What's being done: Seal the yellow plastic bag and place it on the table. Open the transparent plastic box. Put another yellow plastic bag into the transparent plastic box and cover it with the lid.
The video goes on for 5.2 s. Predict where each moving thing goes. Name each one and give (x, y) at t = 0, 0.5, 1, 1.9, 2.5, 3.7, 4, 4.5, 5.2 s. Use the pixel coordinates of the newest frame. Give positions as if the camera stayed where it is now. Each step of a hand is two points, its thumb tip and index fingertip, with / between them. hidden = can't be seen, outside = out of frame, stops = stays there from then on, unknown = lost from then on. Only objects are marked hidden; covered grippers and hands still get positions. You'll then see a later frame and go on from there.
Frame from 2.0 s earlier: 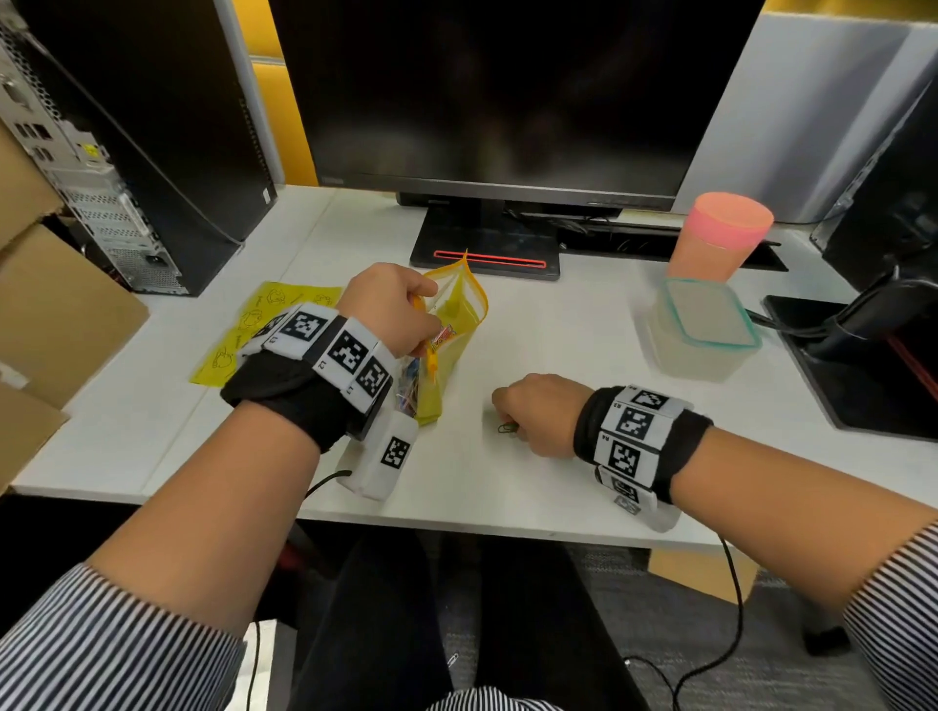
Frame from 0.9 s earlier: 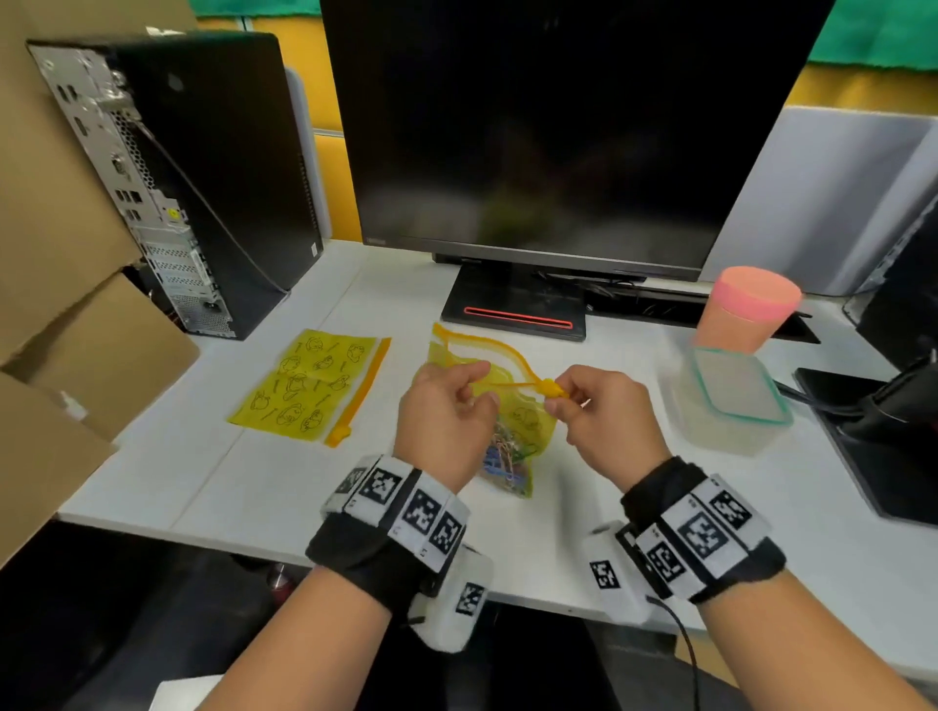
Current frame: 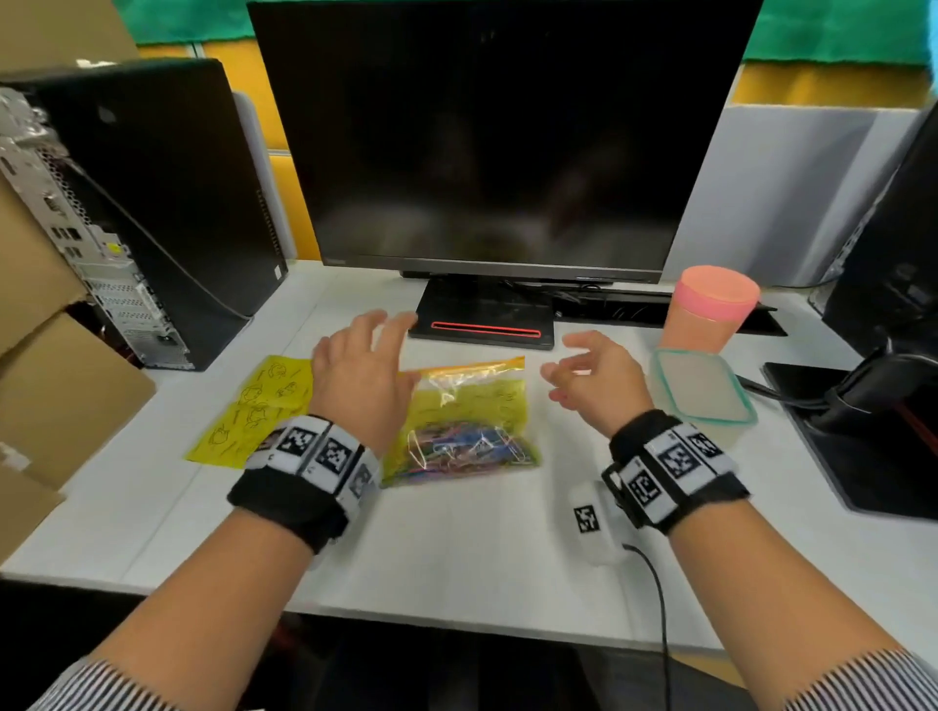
yellow zip bag with colored paper clips: (460, 422) (460, 378) stops
empty yellow zip bag with doodles: (261, 410) (261, 410) (261, 410) (261, 410) (261, 410) (508, 475) (546, 434) (590, 476) (568, 536)
transparent plastic box: (696, 408) (690, 394) (544, 476) (519, 493) (573, 569) stops
clear lid with teal rim: (703, 386) (697, 374) (544, 449) (518, 464) (485, 440) hidden hidden hidden (641, 443)
left hand: (418, 370)/(414, 322) (473, 424)/(503, 394) (529, 432)/(504, 440) (479, 460)/(450, 463) (390, 388)/(370, 392) (511, 380)/(511, 395) (547, 316)/(555, 327) (585, 501)/(572, 440) (522, 496)/(545, 490)
right hand: (543, 366)/(553, 349) (632, 413)/(663, 362) (574, 417)/(593, 415) (541, 428)/(536, 424) (542, 426)/(535, 411) (466, 475)/(475, 334) (572, 406)/(556, 385) (617, 457)/(591, 425) (606, 482)/(569, 455)

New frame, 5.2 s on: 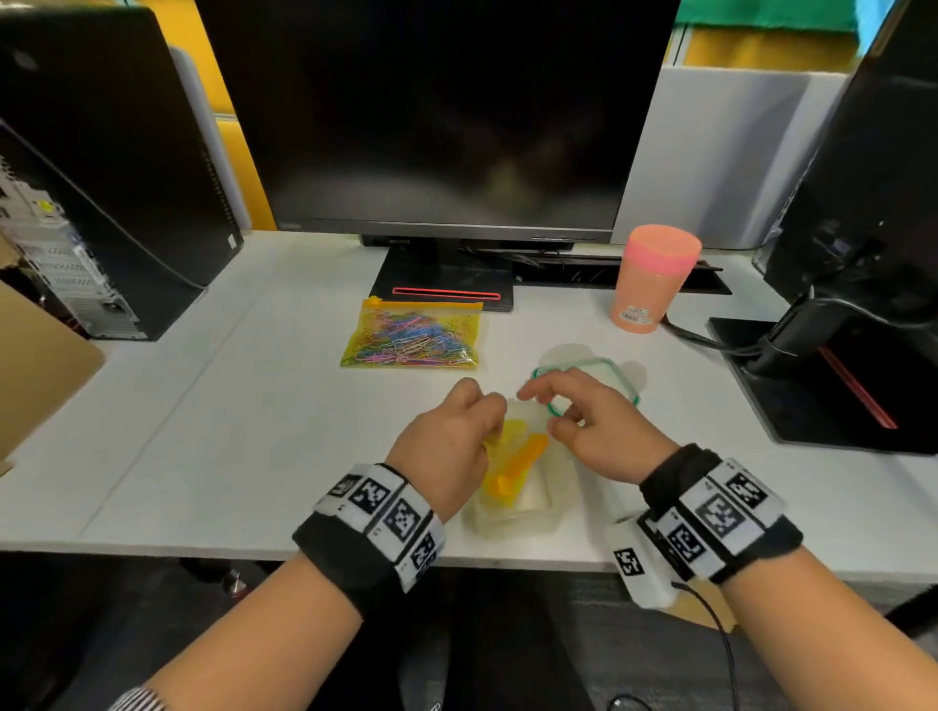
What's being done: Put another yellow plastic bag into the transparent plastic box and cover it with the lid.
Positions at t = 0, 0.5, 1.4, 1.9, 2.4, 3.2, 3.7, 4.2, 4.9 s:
empty yellow zip bag with doodles: (511, 462) (514, 466) (484, 438) (461, 440) stops
transparent plastic box: (519, 481) (519, 481) (519, 481) (463, 445) (477, 445) (469, 441) (475, 446) (473, 452) (492, 459)
clear lid with teal rim: (586, 384) (586, 384) (559, 336) (491, 405) (490, 410) (479, 413) (483, 421) (481, 427) (497, 434)
left hand: (474, 436)/(496, 431) (495, 464)/(495, 470) (524, 489)/(487, 484) (492, 484)/(444, 421) (460, 420)/(433, 383) (448, 409)/(420, 363) (456, 439)/(443, 405) (453, 441)/(436, 390) (520, 498)/(455, 382)
right hand: (554, 422)/(520, 399) (542, 478)/(519, 438) (609, 322)/(592, 303) (517, 401)/(526, 372) (500, 386)/(511, 347) (495, 390)/(511, 341) (488, 396)/(482, 344) (489, 399)/(510, 342) (472, 388)/(496, 378)

